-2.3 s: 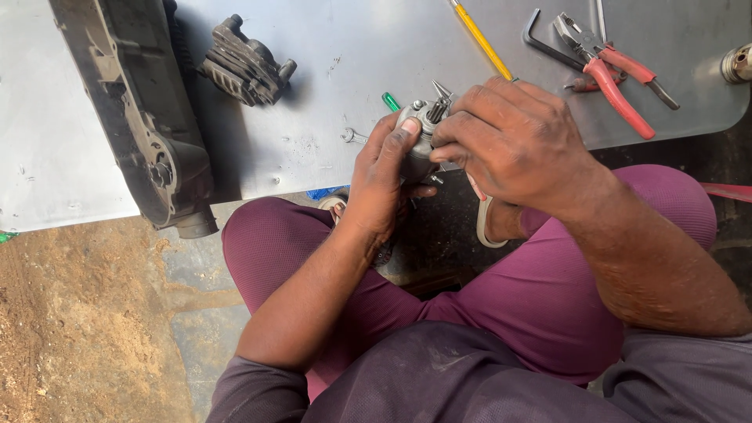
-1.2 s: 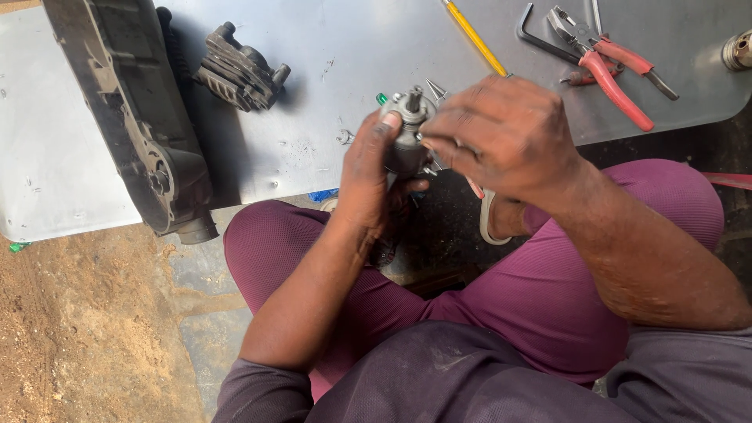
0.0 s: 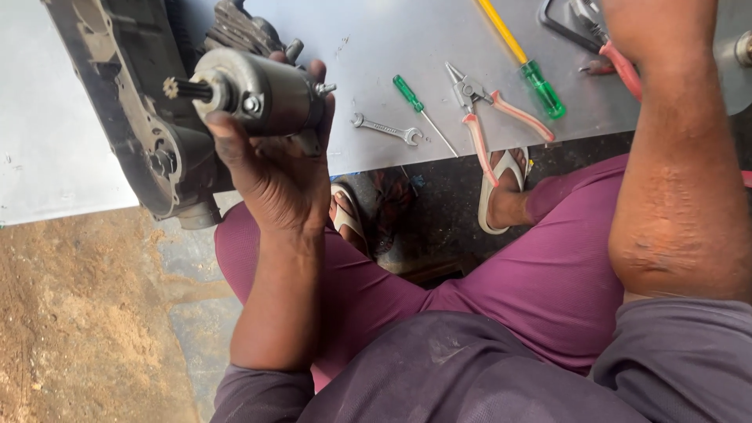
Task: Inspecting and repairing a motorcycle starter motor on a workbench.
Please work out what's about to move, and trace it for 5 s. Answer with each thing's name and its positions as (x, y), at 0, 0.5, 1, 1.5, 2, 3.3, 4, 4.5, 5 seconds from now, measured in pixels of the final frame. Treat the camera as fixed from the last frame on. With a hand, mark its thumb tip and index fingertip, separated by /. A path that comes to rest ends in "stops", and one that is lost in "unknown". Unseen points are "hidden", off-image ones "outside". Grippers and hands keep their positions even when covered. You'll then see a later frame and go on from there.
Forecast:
silver starter motor: (261, 94) (286, 83) (226, 52) (180, 50) (100, 63) (162, 86) (149, 134) stops
left hand: (208, 128)/(248, 64) (234, 110)/(279, 58) (186, 89)/(228, 42) (125, 76)/(147, 30) (9, 141)/(34, 71) (118, 141)/(154, 69) (103, 214)/(146, 116) (86, 196)/(148, 123) (85, 184)/(142, 111)
right hand: (593, 7)/(606, 10) (419, 260)/(413, 240) (365, 294)/(389, 278) (394, 218)/(415, 200) (499, 80)/(515, 66) unknown

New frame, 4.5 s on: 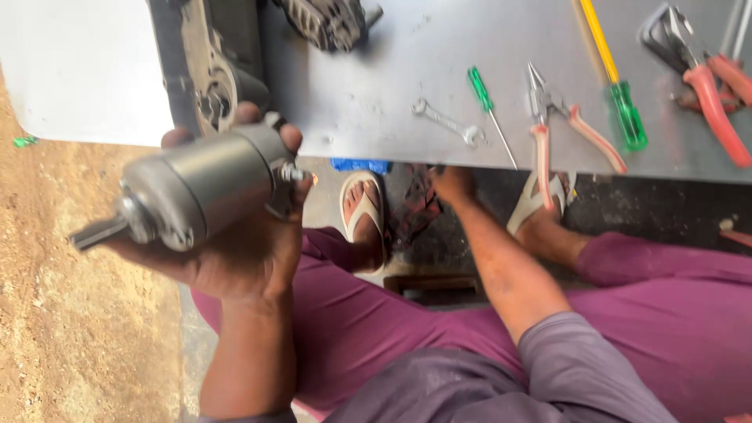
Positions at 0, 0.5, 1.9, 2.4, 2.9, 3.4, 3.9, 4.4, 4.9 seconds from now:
silver starter motor: (206, 182) (198, 171) (322, 150) (524, 181) (533, 175) (537, 176) (530, 169) (517, 167) (507, 165)
left hand: (118, 244)/(199, 170) (119, 227)/(193, 149) (266, 154)/(314, 103) (543, 240)/(533, 143) (555, 229)/(544, 123) (552, 229)/(550, 119) (548, 213)/(547, 117) (531, 213)/(526, 111) (528, 217)/(503, 99)
right hand: (430, 174)/(443, 159) (350, 172)/(346, 159) (379, 191)/(382, 172) (622, 192)/(620, 167) (571, 207)/(593, 182) (573, 207)/(595, 188) (567, 188)/(589, 180) (562, 180)/(575, 170) (600, 162)/(613, 142)

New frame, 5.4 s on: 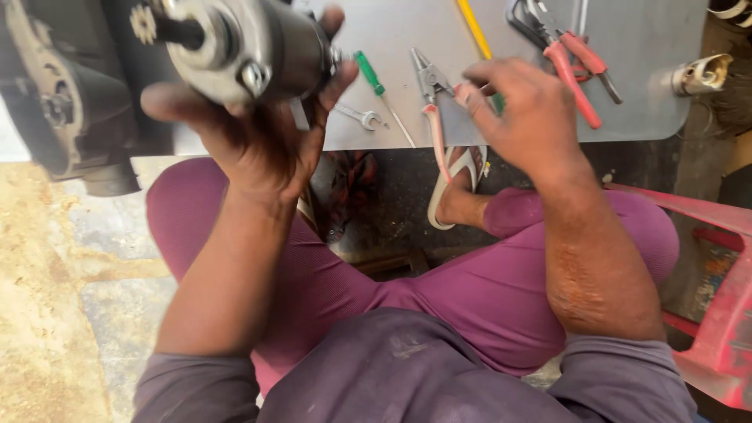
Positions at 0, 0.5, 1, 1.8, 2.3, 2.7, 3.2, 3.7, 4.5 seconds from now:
silver starter motor: (253, 49) (213, 61) (178, 38) (290, 62) (368, 135) (386, 151) (397, 162) (389, 158) (388, 157)
T-handle socket wrench: hidden hidden hidden (374, 199) (583, 97) (570, 95) (573, 71) (567, 63) (569, 75)
left hand: (155, 101)/(257, 12) (158, 100)/(227, 44) (178, 61)/outside (242, 62)/outside (338, 130)/(375, 63) (372, 153)/(404, 102) (384, 162)/(419, 119) (380, 154)/(413, 109) (377, 159)/(410, 117)
right hand: (475, 83)/(477, 72) (345, 212)/(339, 199) (339, 221)/(336, 208) (359, 186)/(355, 175) (721, 92)/(707, 100) (672, 65)/(694, 25) (647, 33)/outside (625, 26)/outside (595, 50)/(634, 0)

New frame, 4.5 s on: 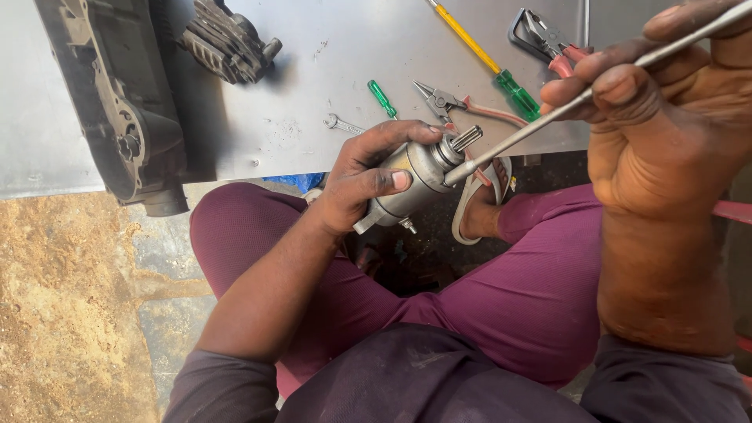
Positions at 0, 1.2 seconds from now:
silver starter motor: (411, 182) (397, 177)

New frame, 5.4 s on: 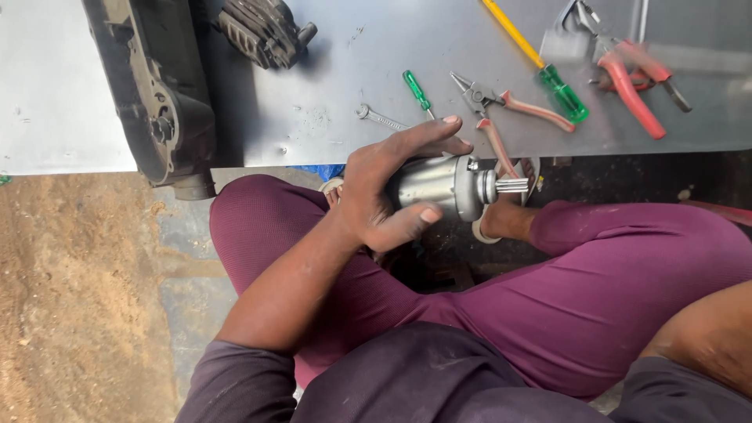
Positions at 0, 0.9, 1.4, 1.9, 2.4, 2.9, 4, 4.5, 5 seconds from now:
silver starter motor: (437, 188) (432, 175) (441, 162) (435, 157) (436, 158) (431, 160) (427, 157) (430, 160) (432, 161)
T-handle socket wrench: hidden hidden (640, 125) (637, 101) (639, 116) (639, 77) (636, 69) (652, 103) (651, 74)
left hand: (435, 209)/(448, 118) (422, 171)/(436, 104) (433, 150)/(455, 91) (462, 188)/(459, 86) (470, 190)/(455, 78) (463, 190)/(452, 83) (462, 185)/(445, 78) (466, 188)/(455, 79) (465, 188)/(452, 80)

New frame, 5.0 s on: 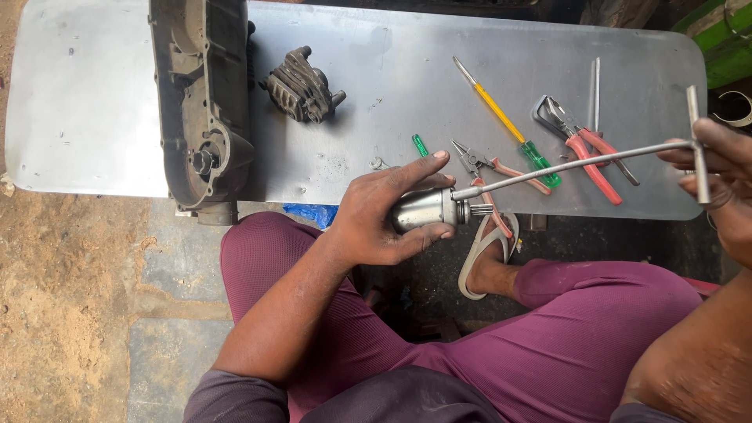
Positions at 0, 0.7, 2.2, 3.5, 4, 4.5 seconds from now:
silver starter motor: (425, 210) (427, 206) (433, 214) (357, 144) (393, 152) (449, 184)
T-handle socket wrench: (582, 163) (590, 184) (605, 166) (420, 286) (400, 274) (665, 191)
left hand: (450, 235)/(442, 151) (451, 232)/(446, 149) (453, 230)/(448, 152) (333, 138)/(350, 108) (364, 151)/(388, 103) (434, 174)/(466, 153)
right hand: (692, 180)/(700, 132) (705, 169)/(695, 143) (676, 167)/(709, 144) (402, 264)/(409, 251) (395, 276)/(388, 259) (685, 177)/(671, 182)

